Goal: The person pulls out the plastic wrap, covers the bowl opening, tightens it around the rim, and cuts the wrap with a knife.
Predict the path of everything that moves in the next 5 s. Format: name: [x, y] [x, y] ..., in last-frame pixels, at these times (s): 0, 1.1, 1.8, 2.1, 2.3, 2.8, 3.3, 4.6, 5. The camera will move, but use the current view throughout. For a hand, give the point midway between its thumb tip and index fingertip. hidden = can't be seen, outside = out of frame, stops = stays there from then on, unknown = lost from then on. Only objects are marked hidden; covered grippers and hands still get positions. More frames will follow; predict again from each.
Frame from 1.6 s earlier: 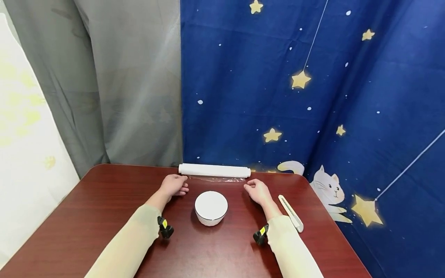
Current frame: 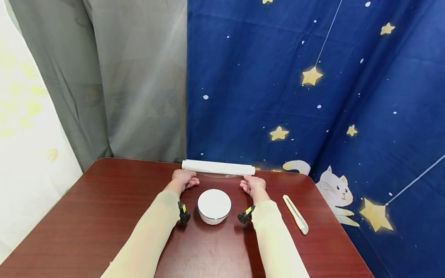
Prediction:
white roll of plastic wrap: [218, 168] [218, 168] [217, 168] [216, 170] [216, 170] [217, 175] [218, 177] [217, 181] [218, 184]
left hand: [192, 175] [189, 179] [188, 176] [187, 169] [187, 169] [187, 165] [186, 158] [182, 159] [178, 181]
right hand: [239, 177] [240, 176] [240, 173] [241, 170] [242, 169] [244, 166] [247, 162] [255, 165] [256, 183]

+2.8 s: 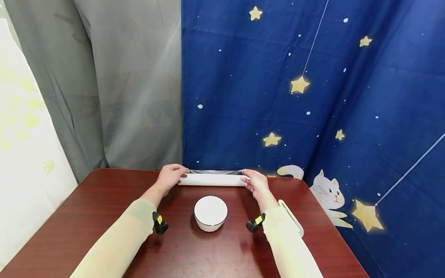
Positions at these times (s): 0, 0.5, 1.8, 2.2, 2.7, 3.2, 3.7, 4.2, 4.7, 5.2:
white roll of plastic wrap: [213, 180] [213, 181] [212, 183] [212, 185] [212, 187] stops
left hand: [183, 171] [183, 164] [179, 164] [175, 185] [171, 201] [169, 211] [167, 228] [165, 241] [164, 244] [167, 245]
right hand: [240, 171] [242, 167] [249, 169] [250, 186] [250, 204] [251, 210] [249, 225] [246, 237] [242, 241] [236, 242]

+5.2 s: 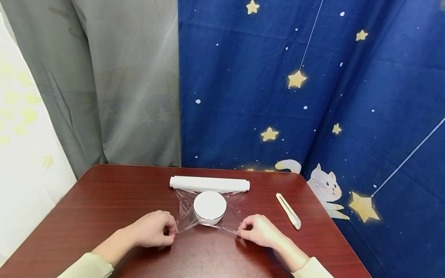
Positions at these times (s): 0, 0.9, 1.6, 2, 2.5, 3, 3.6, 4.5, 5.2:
left hand: [167, 239] [178, 228] [183, 217] [188, 203] [191, 205] [187, 205] [192, 209] [188, 212] [190, 212]
right hand: [236, 235] [229, 224] [226, 219] [222, 203] [219, 204] [221, 206] stops

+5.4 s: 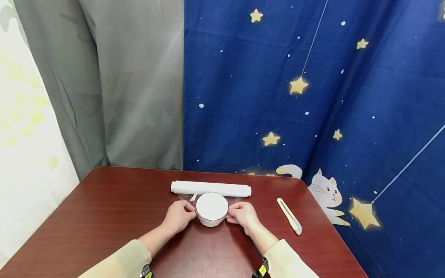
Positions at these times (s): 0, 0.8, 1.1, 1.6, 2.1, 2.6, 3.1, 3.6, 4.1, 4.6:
white roll of plastic wrap: [211, 188] [212, 190] [214, 191] [218, 195] [220, 195] [219, 194] [222, 193] [235, 197] [244, 204] [246, 209]
white bowl with dark rim: [211, 209] [210, 209] [209, 208] [208, 206] [208, 205] [208, 206] [207, 206] [207, 206] [204, 204] [203, 201]
left hand: [190, 215] [197, 217] [199, 213] [200, 210] [200, 207] [201, 209] [200, 210] [200, 210] [197, 206] [196, 202]
right hand: [223, 212] [219, 217] [217, 220] [214, 225] [212, 225] [233, 193] [233, 196] [244, 207] [247, 213] [246, 218]

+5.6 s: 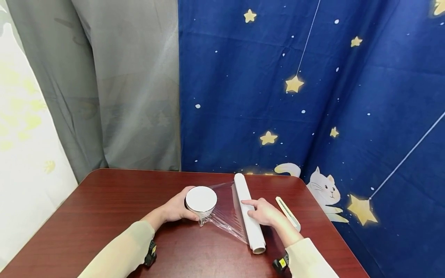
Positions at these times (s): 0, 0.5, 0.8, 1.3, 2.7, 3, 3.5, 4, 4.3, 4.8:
white roll of plastic wrap: [248, 209] [252, 209] [256, 210] [258, 209] [252, 210] stops
white and yellow utility knife: [289, 214] [289, 214] [289, 214] [289, 214] [287, 216] [288, 213] [278, 187] [275, 181] [275, 184] [277, 184]
right hand: [242, 208] [245, 210] [253, 210] [259, 210] [285, 220] [281, 215] [272, 186] [269, 182] [269, 182] [273, 180]

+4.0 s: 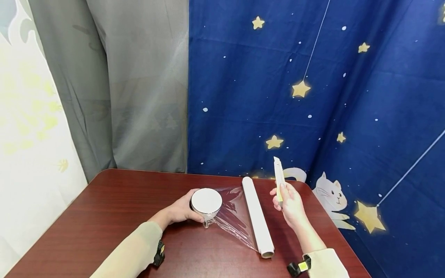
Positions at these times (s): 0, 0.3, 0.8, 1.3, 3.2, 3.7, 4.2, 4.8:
white and yellow utility knife: [280, 181] [281, 184] [282, 184] [285, 184] [277, 181] [269, 182] [268, 185] [264, 187]
left hand: [199, 206] [199, 206] [199, 206] [199, 205] [236, 180] [234, 187] [233, 190] [230, 188]
right hand: [274, 185] [274, 185] [278, 183] [280, 183] [268, 184] [258, 186] [256, 189] [251, 191]

